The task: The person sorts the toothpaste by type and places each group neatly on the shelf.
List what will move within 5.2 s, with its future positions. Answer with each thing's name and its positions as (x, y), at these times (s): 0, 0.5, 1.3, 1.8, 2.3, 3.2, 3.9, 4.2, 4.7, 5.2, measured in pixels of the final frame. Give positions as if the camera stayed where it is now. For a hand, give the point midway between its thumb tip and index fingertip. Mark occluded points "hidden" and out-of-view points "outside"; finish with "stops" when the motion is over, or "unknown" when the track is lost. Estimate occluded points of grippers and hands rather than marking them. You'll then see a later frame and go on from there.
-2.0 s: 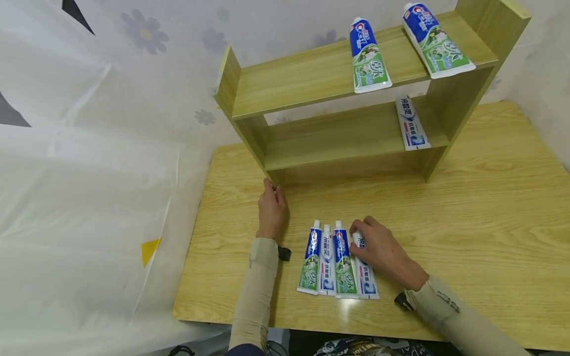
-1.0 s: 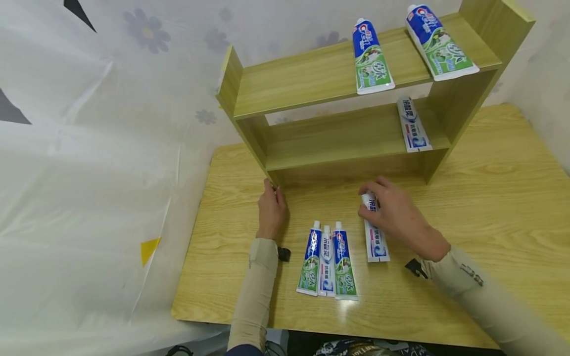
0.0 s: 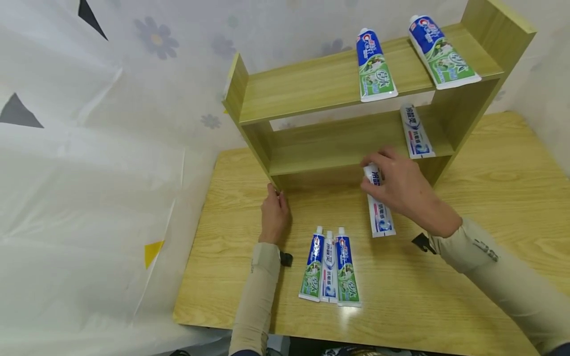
white and blue toothpaste tube: (379, 203) (376, 188) (379, 166) (377, 157) (374, 148) (371, 142) stops
right hand: (367, 175) (365, 160) (367, 136) (364, 129) (360, 123) (368, 105) (377, 124) (374, 136) (366, 160) (357, 181)

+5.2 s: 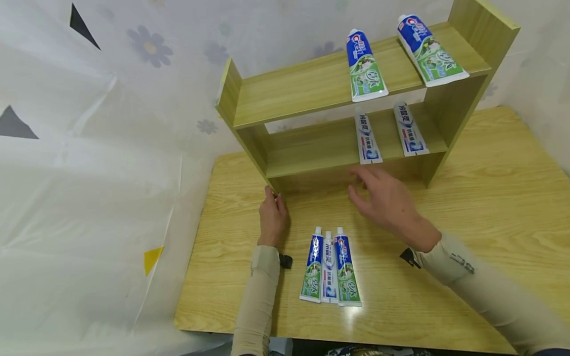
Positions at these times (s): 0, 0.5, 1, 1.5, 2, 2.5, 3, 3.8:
blue and green Crest toothpaste tube: (346, 268) (346, 268) (346, 268) (346, 268) (346, 268) (345, 268) (346, 268) (350, 256)
right hand: (352, 180) (349, 199) (347, 212) (343, 226) (341, 235) (336, 240) (337, 243) (341, 229)

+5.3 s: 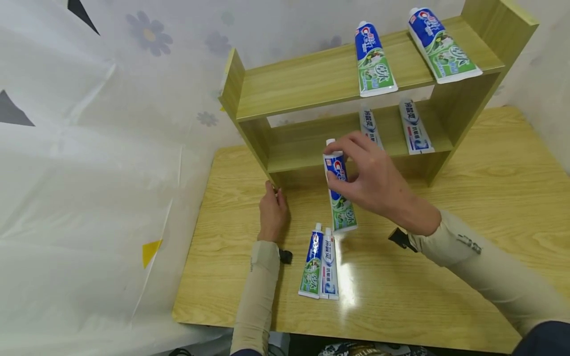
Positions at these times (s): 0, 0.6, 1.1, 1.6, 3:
blue and green Crest toothpaste tube: (339, 190) (324, 164) (314, 138) (313, 108) (314, 71)
right hand: (331, 163) (317, 132) (306, 98) (303, 66) (306, 40)

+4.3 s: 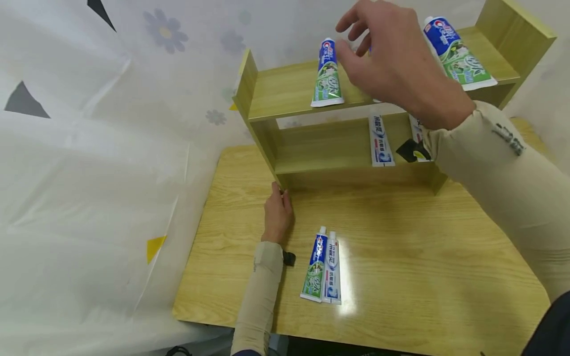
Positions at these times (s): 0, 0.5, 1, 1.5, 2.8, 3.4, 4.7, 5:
white and blue toothpaste tube: (332, 269) (332, 269) (332, 269) (332, 269) (332, 269) (332, 268) (346, 270) (345, 267)

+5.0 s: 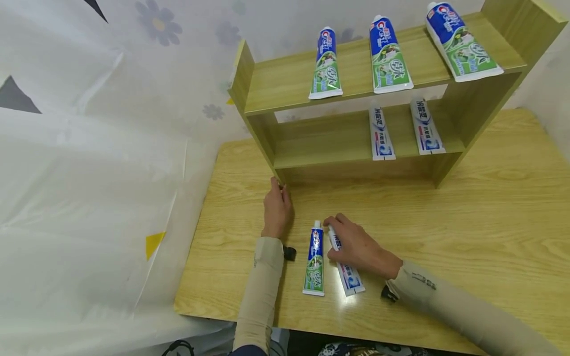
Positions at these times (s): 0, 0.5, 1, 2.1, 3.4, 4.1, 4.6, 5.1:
white and blue toothpaste tube: (345, 262) (345, 241) (342, 206) (333, 158) (326, 139) stops
right hand: (328, 239) (329, 216) (328, 179) (324, 130) (323, 117) (327, 120) (329, 137) (321, 168)

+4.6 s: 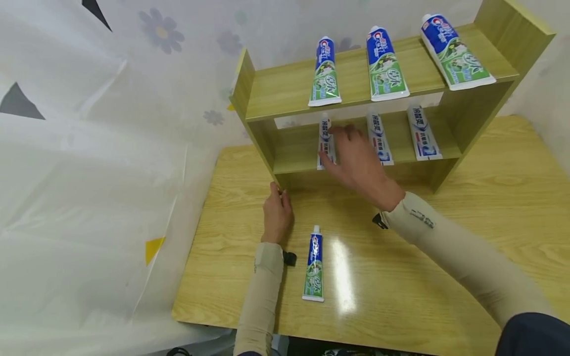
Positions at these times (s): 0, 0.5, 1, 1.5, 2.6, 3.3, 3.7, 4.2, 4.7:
blue and green Crest toothpaste tube: (314, 265) (314, 265) (314, 265) (314, 265) (319, 267) (322, 255) (318, 237) (309, 211) (300, 190)
right hand: (328, 142) (321, 173) (311, 210) (312, 233) (308, 245) (309, 231) (308, 213) (300, 186) (286, 165)

